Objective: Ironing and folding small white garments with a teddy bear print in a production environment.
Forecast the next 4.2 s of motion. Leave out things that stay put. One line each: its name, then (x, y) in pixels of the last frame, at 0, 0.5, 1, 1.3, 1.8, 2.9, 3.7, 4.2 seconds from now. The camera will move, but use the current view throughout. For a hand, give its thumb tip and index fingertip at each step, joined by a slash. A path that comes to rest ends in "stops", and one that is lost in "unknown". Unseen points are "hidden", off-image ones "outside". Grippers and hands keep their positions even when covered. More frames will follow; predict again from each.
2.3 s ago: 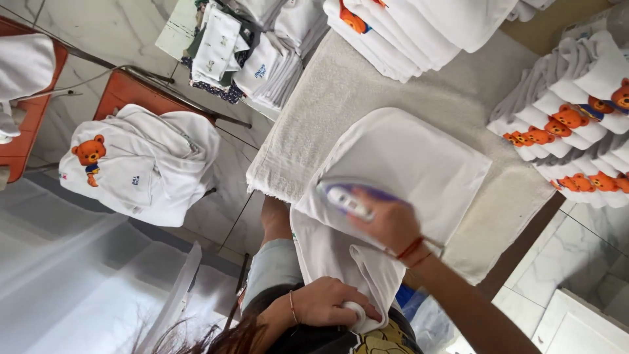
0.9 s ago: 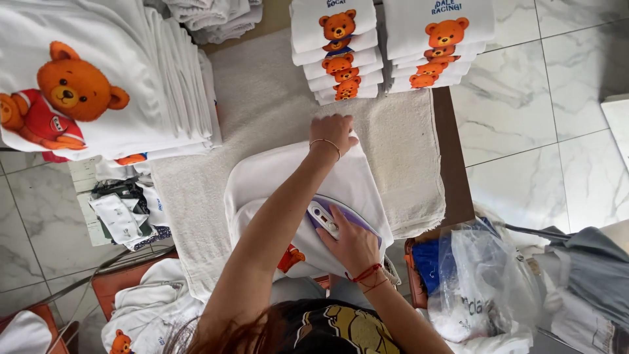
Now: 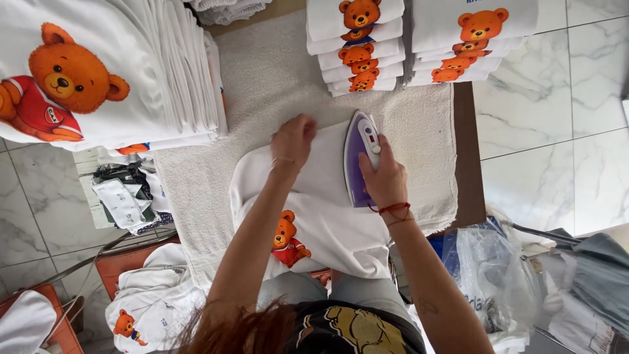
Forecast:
purple and white iron: (363, 160) (334, 165) (346, 214) (401, 233) (338, 227) (265, 263) (407, 230) (407, 230)
white garment with red-shirted teddy bear print: (313, 202) (318, 197) (314, 202) (320, 206) (316, 204) (294, 236) (322, 197) (328, 288)
left hand: (318, 134)/(315, 126) (276, 163)/(258, 158) (257, 196)/(244, 193) (252, 202)/(245, 195) (278, 214)/(261, 192) outside (268, 253)/(248, 248) outside
right hand: (362, 162)/(379, 144) (353, 158)/(371, 138) (364, 183)/(381, 163) (411, 196)/(428, 180) (357, 192)/(366, 166) (301, 241)/(297, 213) (369, 220)/(387, 214) (465, 280)/(456, 253)

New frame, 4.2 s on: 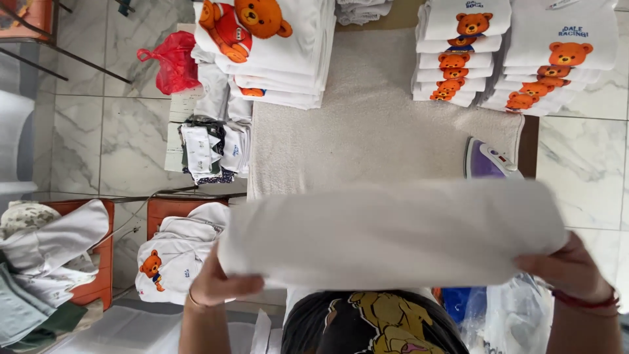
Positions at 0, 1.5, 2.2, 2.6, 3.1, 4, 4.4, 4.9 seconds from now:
purple and white iron: (490, 167) (490, 167) (337, 196) (323, 217) (282, 206) (370, 197) (411, 182) (406, 194)
white garment with red-shirted teddy bear print: (391, 234) (325, 147) (325, 151) (321, 153) (325, 153) (295, 106) (296, 84) (288, 87)
left hand: (263, 281)/(261, 221) (272, 216)/(266, 217) (271, 219)/(269, 224) (258, 213)/(256, 216) (258, 211)/(257, 215) (380, 122)/(375, 112) (389, 107)/(397, 97) (382, 97)/(380, 91)
right hand: (519, 259)/(515, 233) (443, 196)/(446, 186) (351, 204)/(348, 186) (343, 218)/(333, 197) (303, 227)/(297, 204) (358, 222)/(372, 202) (388, 198)/(407, 186) (390, 212)/(406, 192)

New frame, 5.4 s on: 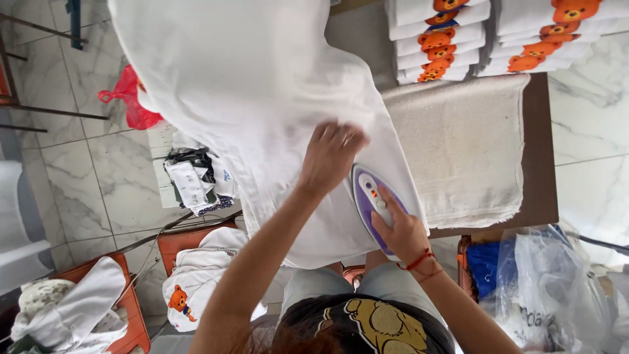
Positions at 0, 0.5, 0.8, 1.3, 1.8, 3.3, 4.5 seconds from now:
purple and white iron: (379, 207) (335, 193) (314, 188) (301, 231) (456, 175) (484, 162) (484, 162)
white garment with red-shirted teddy bear print: (280, 123) (300, 139) (301, 147) (302, 148) (303, 151) (340, 173) (335, 161)
left hand: (354, 140)/(360, 137) (268, 208)/(258, 212) (253, 217)/(249, 219) (250, 218)/(249, 220) (248, 214)/(246, 215) (279, 278)/(275, 252) (299, 183)/(296, 184)
right hand: (369, 212)/(374, 183) (336, 208)/(322, 187) (312, 204)/(300, 186) (298, 247)/(280, 231) (455, 171)/(466, 153) (506, 221)/(506, 203) (390, 130)/(393, 126)

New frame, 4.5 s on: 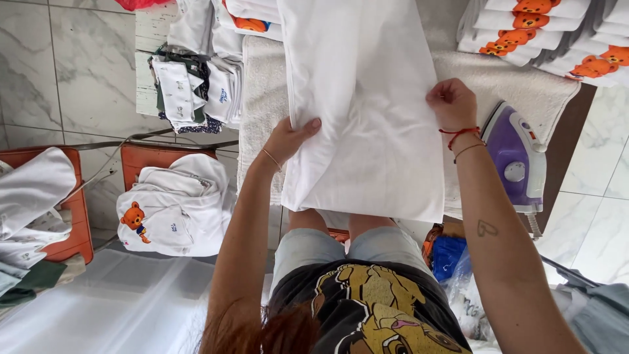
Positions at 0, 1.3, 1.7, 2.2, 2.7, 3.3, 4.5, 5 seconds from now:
purple and white iron: (513, 159) (513, 159) (513, 159) (397, 171) (386, 199) (331, 159) (328, 132) (447, 151)
white garment with red-shirted teddy bear print: (364, 113) (359, 118) (359, 118) (359, 118) (353, 114) (367, 123) (369, 119) (353, 121)
left hand: (324, 123)/(317, 124) (384, 141)/(376, 118) (362, 139)/(362, 142) (260, 187)/(256, 188) (275, 214)/(266, 210) (276, 213)/(279, 216) (279, 212)/(281, 213) (279, 205)/(276, 201)
right hand: (430, 98)/(435, 94) (458, 251)/(458, 240) (519, 175)/(556, 160) (394, 178)/(394, 159) (383, 218)/(374, 199) (325, 175)/(321, 153) (319, 140)/(322, 116) (442, 142)/(464, 128)

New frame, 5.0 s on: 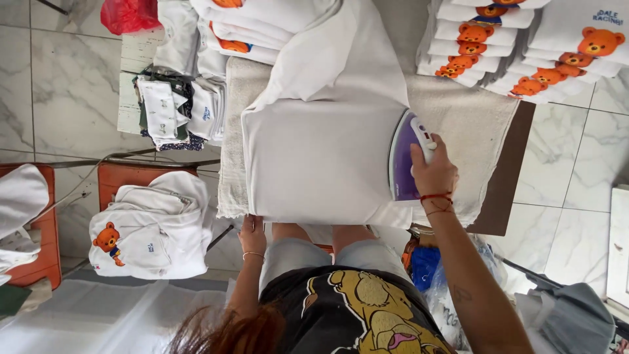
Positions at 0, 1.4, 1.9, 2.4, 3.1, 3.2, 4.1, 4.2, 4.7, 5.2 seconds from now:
purple and white iron: (411, 158) (480, 171) stops
white garment with red-shirted teddy bear print: (329, 138) (337, 158) (360, 227) (343, 162) (341, 136) (339, 140) (377, 148) (372, 153) (437, 130) (359, 168)
left hand: (259, 217)/(257, 214) (307, 271)/(313, 271) outside (217, 157)/(232, 161) (277, 221)/(260, 215) (274, 222)/(259, 214) (196, 174)/(184, 171) (186, 132)/(174, 135) (153, 101)/(163, 89) (273, 234)/(264, 222)
right hand: (406, 150)/(424, 138) (397, 224)/(405, 229) (469, 298)/(474, 264) (445, 131)/(445, 127) (415, 189)/(419, 183) (413, 191)/(418, 183) (531, 179)/(513, 135) (535, 137)/(519, 127) outside (417, 249)/(419, 248)

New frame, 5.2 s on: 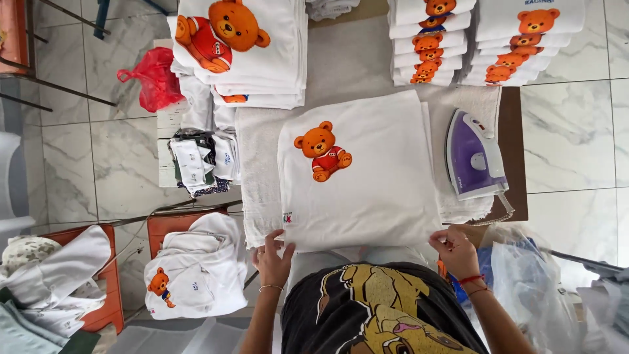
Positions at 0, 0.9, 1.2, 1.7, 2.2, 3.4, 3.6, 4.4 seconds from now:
purple and white iron: (475, 157) (475, 157) (475, 157) (475, 157) (475, 157) (475, 157) (473, 155) (442, 184)
left hand: (291, 244)/(283, 235) (298, 221)/(293, 228) (311, 149)/(304, 156) (300, 128)/(294, 131) (301, 161)/(289, 165) (364, 165)/(363, 168) (306, 166)/(308, 163) (332, 164)/(334, 165)
right hand: (432, 241)/(435, 240) (437, 211)/(445, 206) (421, 142)/(430, 127) (432, 109)/(442, 101) (411, 150)/(429, 144) (475, 148)/(492, 140) (473, 145)/(498, 137) (427, 179)/(444, 164)

